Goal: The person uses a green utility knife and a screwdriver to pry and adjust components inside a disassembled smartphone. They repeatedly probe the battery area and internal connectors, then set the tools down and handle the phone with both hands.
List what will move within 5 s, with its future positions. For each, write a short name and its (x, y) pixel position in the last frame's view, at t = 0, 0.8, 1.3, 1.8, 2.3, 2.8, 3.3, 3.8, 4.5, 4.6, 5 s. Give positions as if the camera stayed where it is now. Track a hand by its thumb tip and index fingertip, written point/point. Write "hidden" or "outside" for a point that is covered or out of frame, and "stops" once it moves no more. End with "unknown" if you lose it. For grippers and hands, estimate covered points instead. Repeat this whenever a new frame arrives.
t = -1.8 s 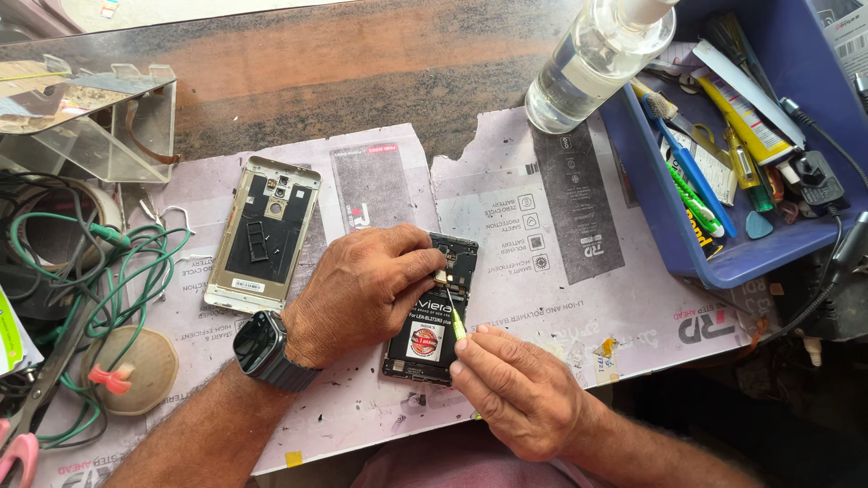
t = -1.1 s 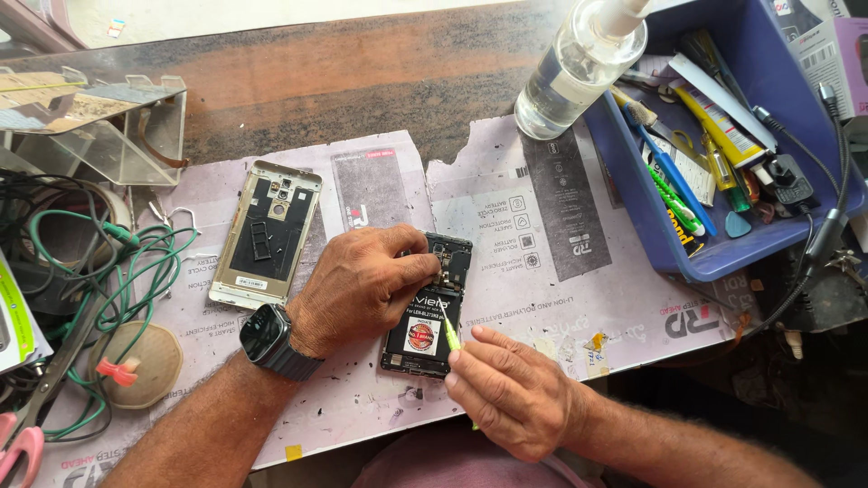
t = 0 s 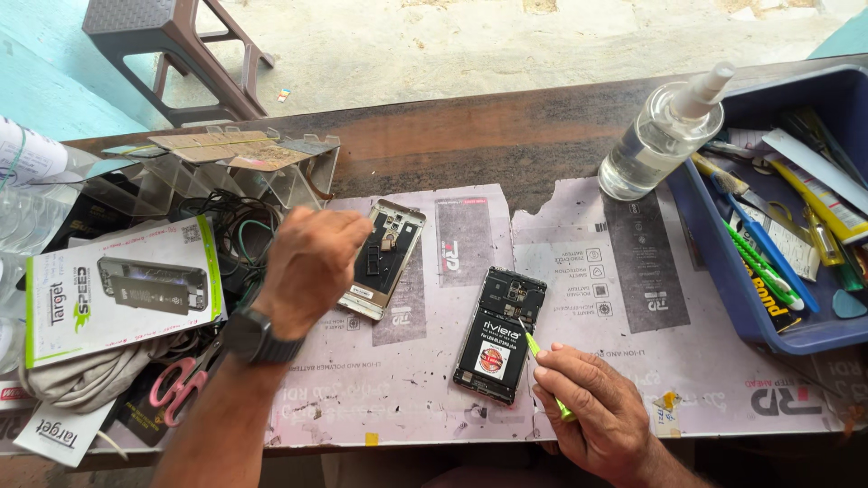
lime green precision screwdriver: (541, 359) (587, 297) (554, 287) (552, 289) (517, 283) (495, 281) (497, 283) (499, 286) (501, 297) stops
opened black smartphone with battery: (499, 335) (502, 321) (503, 320) (503, 321) (501, 318) (494, 317) (495, 319) stops
left hand: (353, 226)/(370, 228) (490, 350)/(488, 319) (492, 346)/(492, 304) (491, 346)/(492, 305) (492, 344)/(489, 302) (492, 346)/(480, 303) (492, 346)/(483, 303) (489, 347)/(481, 307) stops
right hand: (532, 386)/(538, 370) (591, 297)/(598, 275) (546, 298)/(558, 255) (550, 301)/(562, 260) (522, 294)/(524, 261) (499, 304)/(504, 273) (510, 300)/(503, 284) (518, 299)/(509, 283) (516, 309)/(506, 287) (521, 305)/(508, 284) (525, 301)/(511, 277)

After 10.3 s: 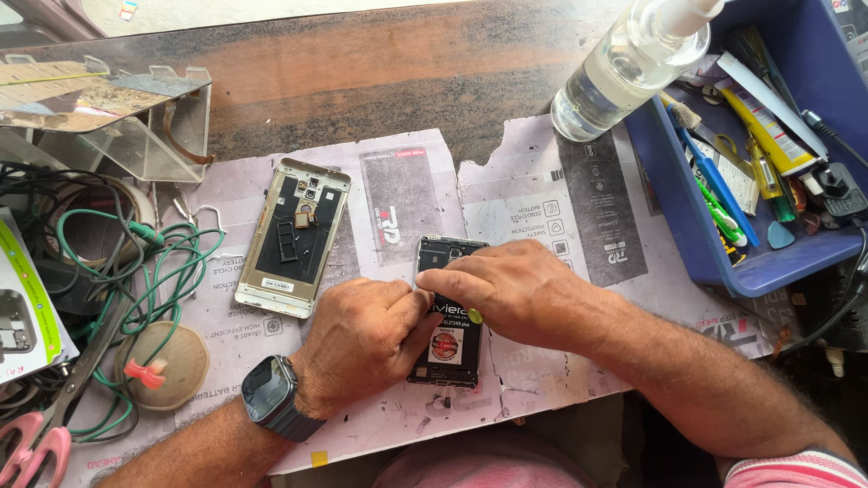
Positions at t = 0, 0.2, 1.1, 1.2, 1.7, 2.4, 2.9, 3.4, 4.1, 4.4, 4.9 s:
lime green precision screwdriver: (472, 314) (438, 306) (279, 269) (269, 262) (469, 227) (488, 331) (487, 333) (466, 333) (478, 339) (490, 323) (458, 333)
opened black smartphone with battery: (449, 312) (448, 314) (451, 345) (449, 345) (443, 326) (447, 317) stops
left hand: (438, 321)/(427, 305) (439, 319)/(423, 314) (434, 336)/(420, 330) (434, 337)/(416, 334) (433, 329)/(418, 324) (439, 329)/(407, 321) (434, 326)/(417, 314) (435, 325)/(421, 310) (434, 323)/(417, 317) stops
right hand: (452, 293)/(424, 274) (452, 307)/(417, 271) (282, 237)/(192, 207) (293, 246)/(189, 215) (431, 250)/(434, 251) (484, 341)/(489, 325) (479, 346)/(484, 331) (476, 368)/(462, 337) (482, 353)/(475, 332) (482, 329)/(479, 315) (467, 367)/(457, 342)

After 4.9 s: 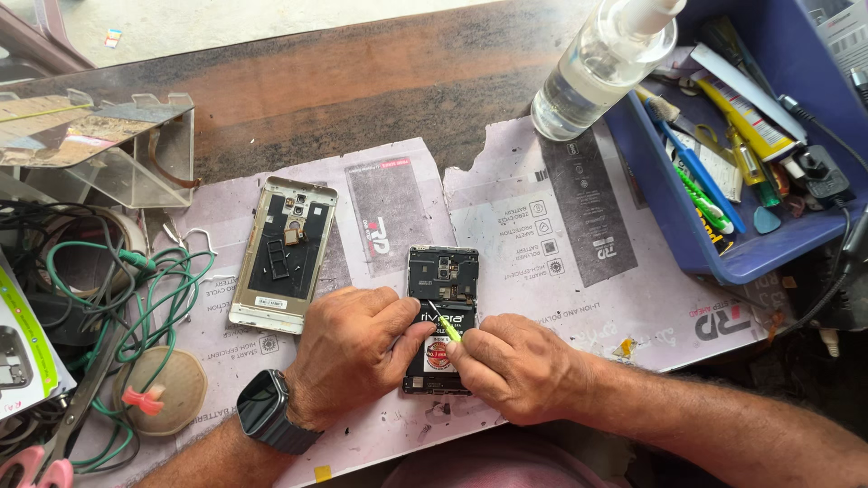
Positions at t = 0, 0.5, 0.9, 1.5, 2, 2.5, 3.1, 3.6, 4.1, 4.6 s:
lime green precision screwdriver: (454, 336) (451, 335) (453, 335) (560, 259) (538, 197) (519, 161) (519, 165) (524, 178) (479, 182) (506, 200)
opened black smartphone with battery: (441, 320) (440, 319) (442, 317) (435, 314) (435, 315) (432, 308) (431, 306) (435, 309) (451, 302) (452, 309)
left hand: (429, 329)/(411, 324) (428, 329)/(409, 324) (429, 324)/(410, 318) (420, 305)/(409, 264) (419, 309)/(411, 278) (416, 306)/(403, 274) (414, 303)/(402, 274) (415, 306)/(404, 275) (474, 295)/(435, 247) (459, 257)/(447, 238)
right hand: (466, 370)/(453, 345) (465, 371)/(449, 346) (470, 375)/(454, 350) (539, 270)/(544, 248) (516, 221)/(508, 214) (516, 177)/(529, 119) (523, 174)/(535, 124) (515, 191)/(507, 140) (472, 196)/(461, 177) (484, 218)/(473, 195)

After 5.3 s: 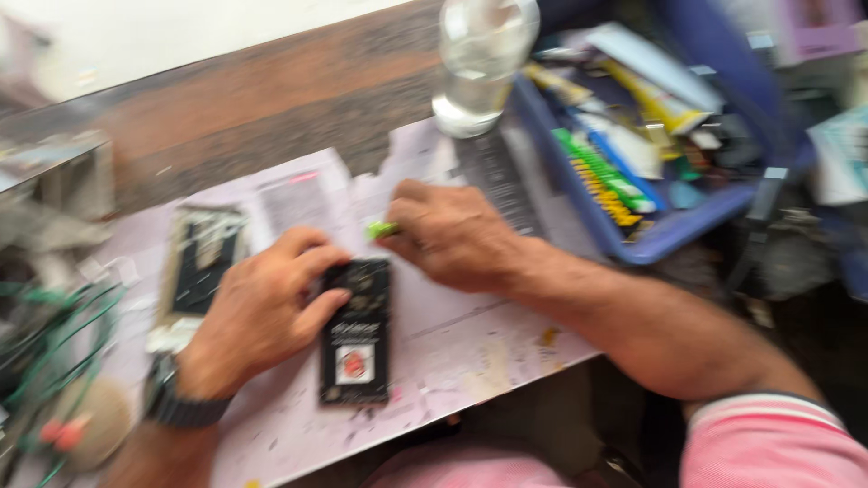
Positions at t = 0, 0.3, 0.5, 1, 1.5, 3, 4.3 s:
lime green precision screwdriver: (388, 229) (404, 216) (413, 235) (438, 287) stops
green utility knife: (605, 174) (605, 174) (605, 174) (605, 174) hidden (464, 276) (471, 262)
opened black smartphone with battery: (357, 332) (362, 325) (363, 332) (372, 330) (380, 323) (366, 336) (356, 337)
left hand: (344, 297)/(344, 261) (354, 292)/(346, 254) (347, 314)/(349, 266) (362, 296)/(368, 252) (351, 308)/(366, 244) (349, 336)/(348, 259) (341, 343)/(338, 269)
right hand: (383, 245)/(400, 234) (395, 236)/(435, 238) (411, 249)/(413, 206) (644, 98)/(648, 94) (624, 156)/(630, 149) (468, 282)/(484, 258) (496, 305)/(487, 236)

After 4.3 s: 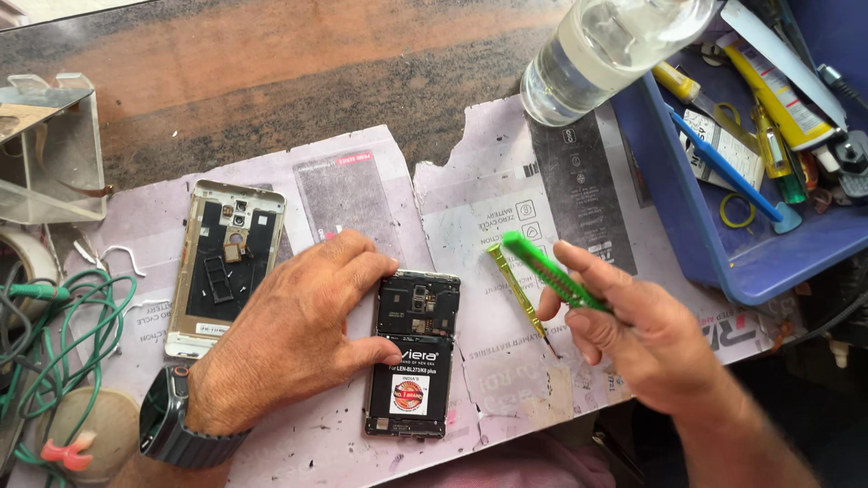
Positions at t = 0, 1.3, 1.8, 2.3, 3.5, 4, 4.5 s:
green utility knife: (557, 279) (500, 363) (496, 360) (494, 362) (491, 362) (506, 374) (611, 273)
opened black smartphone with battery: (412, 354) (412, 360) (415, 363) (419, 356) (422, 359) (430, 367) (423, 370)
left hand: (394, 360)/(389, 273) (410, 332)/(413, 280) (407, 335)/(434, 283) (412, 325)/(437, 281) (443, 328)/(447, 268) (432, 342)/(439, 262) (408, 411)/(398, 282)
right hand: (572, 324)/(562, 244) (525, 401)/(507, 363) (519, 397)/(497, 364) (513, 398)/(500, 367) (520, 395)/(500, 374) (532, 413)/(520, 388) (527, 350)/(536, 311)

